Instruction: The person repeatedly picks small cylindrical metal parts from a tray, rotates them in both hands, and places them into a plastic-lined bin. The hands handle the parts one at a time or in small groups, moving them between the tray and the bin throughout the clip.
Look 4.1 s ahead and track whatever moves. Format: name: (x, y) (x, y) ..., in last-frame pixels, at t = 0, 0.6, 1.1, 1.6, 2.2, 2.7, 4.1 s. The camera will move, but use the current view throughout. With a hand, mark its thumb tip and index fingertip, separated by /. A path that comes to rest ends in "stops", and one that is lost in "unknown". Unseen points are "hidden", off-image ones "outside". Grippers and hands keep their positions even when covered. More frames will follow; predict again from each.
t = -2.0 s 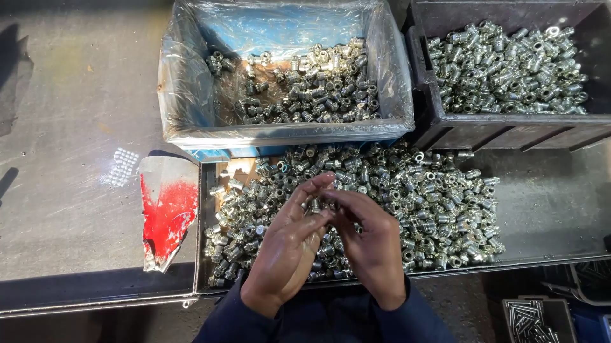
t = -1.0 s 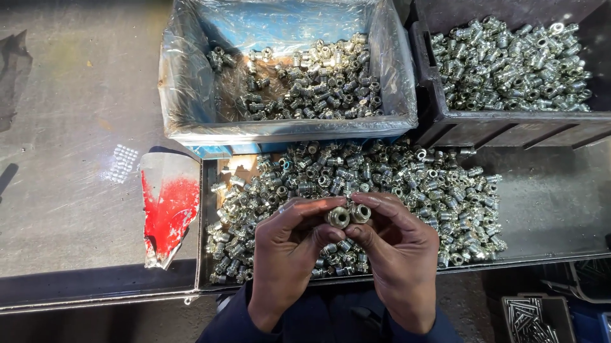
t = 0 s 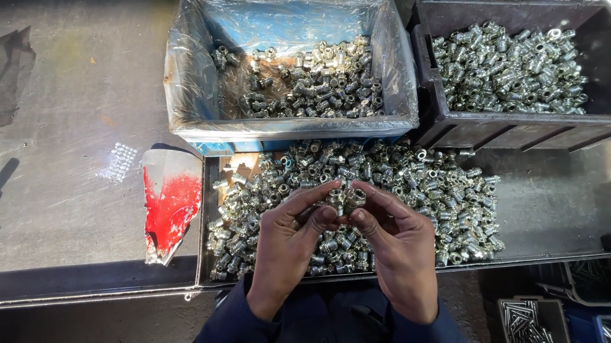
threaded metal fitting: (355, 198) (353, 199) (352, 198) (354, 198) (361, 186) (370, 192) (331, 187)
left hand: (336, 213)/(338, 183) (328, 205)/(337, 183) (334, 213)/(336, 184) (333, 204)/(341, 183) (309, 105)/(311, 94) (278, 114)/(280, 116) (322, 181)/(335, 164)
right hand: (356, 216)/(359, 184) (358, 211)/(357, 183) (347, 216)/(353, 185) (359, 210)/(359, 184) (372, 192)/(365, 170) (385, 195)/(374, 181) (334, 198)/(332, 175)

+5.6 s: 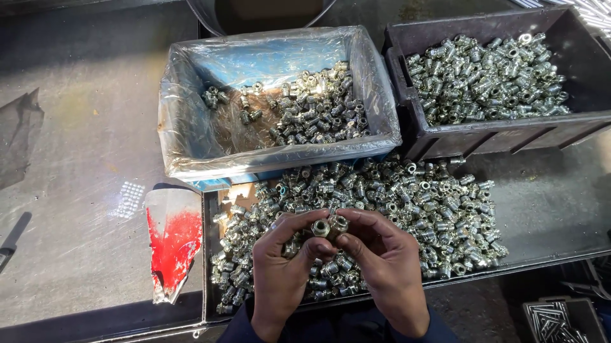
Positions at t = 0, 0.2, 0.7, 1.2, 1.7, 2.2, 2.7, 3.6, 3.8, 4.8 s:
threaded metal fitting: hidden hidden hidden hidden hidden hidden (310, 231) (333, 218) (336, 218) (342, 223)
left hand: (331, 239)/(326, 212) (335, 241)/(326, 211) (321, 239)/(322, 212) (313, 234)/(317, 206) (324, 241)/(326, 212) (323, 232)/(331, 211) (294, 200)/(307, 193) (332, 234)/(323, 195) (330, 233)/(328, 201) (325, 236)/(325, 209)
right hand: (339, 239)/(338, 213) (336, 242)/(336, 210) (335, 241)/(338, 211) (340, 236)/(338, 209) (341, 241)/(342, 211) (350, 239)/(345, 211) (311, 248)/(317, 209) (331, 231)/(331, 218) (334, 231)/(335, 212) (346, 238)/(343, 206)

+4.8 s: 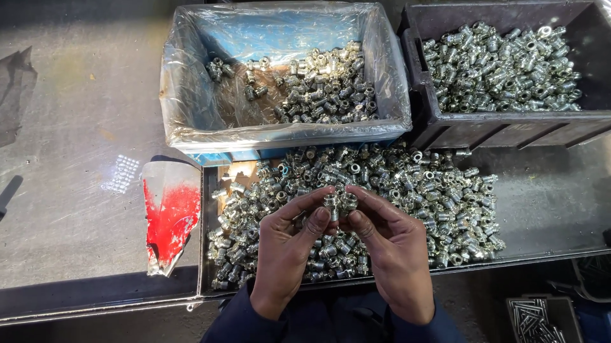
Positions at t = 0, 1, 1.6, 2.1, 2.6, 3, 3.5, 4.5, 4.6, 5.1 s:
threaded metal fitting: hidden hidden hidden (331, 208) (351, 204) (353, 201) (360, 206) (348, 213) (353, 225) (379, 223)
handful of metal fittings: (220, 70) (220, 70) (220, 70) (220, 70) (220, 70) (224, 69) (228, 68) (252, 77) (257, 77) (254, 88)
left hand: (330, 215)/(332, 189) (322, 215)/(323, 189) (313, 195)/(296, 159) (288, 193)/(326, 146) (321, 214)/(331, 159) (260, 79)/(249, 57) (255, 78)/(237, 64) (265, 95)/(262, 79) (274, 103)/(266, 87) (254, 110)/(266, 98)
right hand: (351, 218)/(350, 187) (344, 219)/(344, 190) (324, 215)/(325, 188) (326, 222)/(327, 197) (351, 218)/(351, 187) (358, 213)/(353, 184) (364, 217)/(355, 190) (371, 206)/(342, 199) (372, 214)/(345, 208) (395, 211)/(371, 206)

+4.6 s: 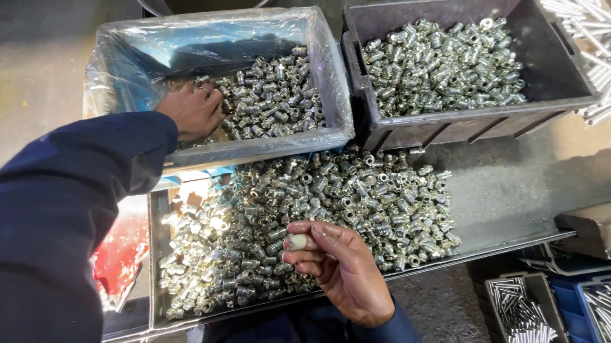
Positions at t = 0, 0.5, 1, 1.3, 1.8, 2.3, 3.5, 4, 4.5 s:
threaded metal fitting: (299, 242) (326, 236) (286, 218) (285, 218) (283, 219) (288, 217) (287, 230) stops
handful of metal fittings: (200, 91) (203, 100) (169, 115) (244, 234) (241, 227) (244, 225) (237, 246) (243, 240) (240, 241)
left hand: (225, 115)/(216, 99) (207, 122)/(219, 109) (180, 96)/(196, 76) (282, 213)/(292, 216) (253, 212)/(268, 219) (279, 227)/(275, 209) (267, 249)/(270, 222) (266, 245)/(269, 218) (264, 240)/(267, 219)
right hand: (316, 229)/(291, 224) (340, 224)/(318, 219) (301, 226)/(288, 205) (289, 223)/(281, 207) (278, 235)/(284, 219) (273, 231)/(271, 228) (288, 246)/(289, 213) (286, 247)/(290, 209) (287, 240)/(288, 210)

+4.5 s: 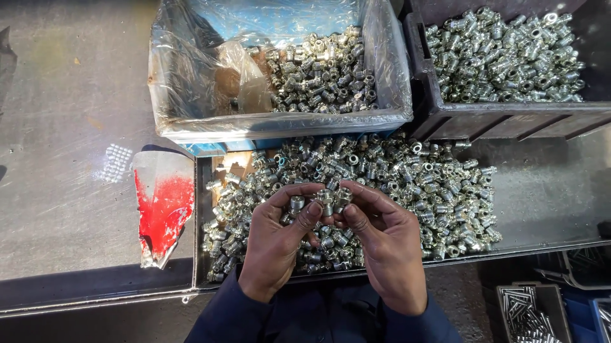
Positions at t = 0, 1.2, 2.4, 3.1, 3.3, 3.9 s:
handful of metal fittings: (309, 203) (304, 180) (324, 190) (333, 204) (332, 205) (324, 198)
threaded metal fitting: hidden hidden (333, 203) (352, 201) (351, 202) (342, 198)
left hand: (322, 208)/(322, 190) (308, 180)/(304, 155) (321, 184)/(335, 172) (345, 220)/(330, 201) (341, 218)/(336, 194) (326, 211)/(324, 177)
right hand: (346, 211)/(344, 183) (315, 214)/(324, 185) (319, 214)/(328, 193) (346, 217)/(349, 187) (345, 219)/(349, 187) (345, 215)/(345, 183)

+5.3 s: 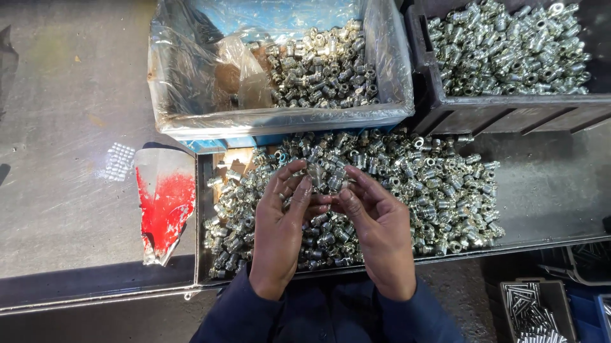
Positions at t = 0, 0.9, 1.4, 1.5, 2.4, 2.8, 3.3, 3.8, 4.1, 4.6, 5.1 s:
threaded metal fitting: hidden (362, 184) (363, 186) (365, 185) (369, 184) (373, 177) (364, 214) (338, 183) (338, 183) (339, 183) (340, 192)
handful of metal fittings: hidden hidden hidden hidden hidden (289, 97) (285, 82) (264, 110) (303, 219) (293, 192) (311, 201)
left hand: (310, 182)/(308, 163) (259, 81)/(284, 67) (244, 109)/(239, 109) (259, 108)/(247, 104) (293, 112)/(298, 77) (301, 111)/(298, 93) (299, 84)/(290, 79) (271, 79)/(281, 95) (323, 190)/(331, 197) (313, 185)/(318, 196) (341, 211)/(331, 191)
right hand: (342, 197)/(348, 167) (366, 202)/(374, 189) (367, 200)/(366, 176) (371, 197)/(366, 171) (377, 195)/(368, 170) (380, 189)/(368, 168) (380, 188)/(355, 203) (354, 185)/(337, 172) (324, 197)/(311, 183) (340, 201)/(343, 169) (338, 207)/(343, 185)

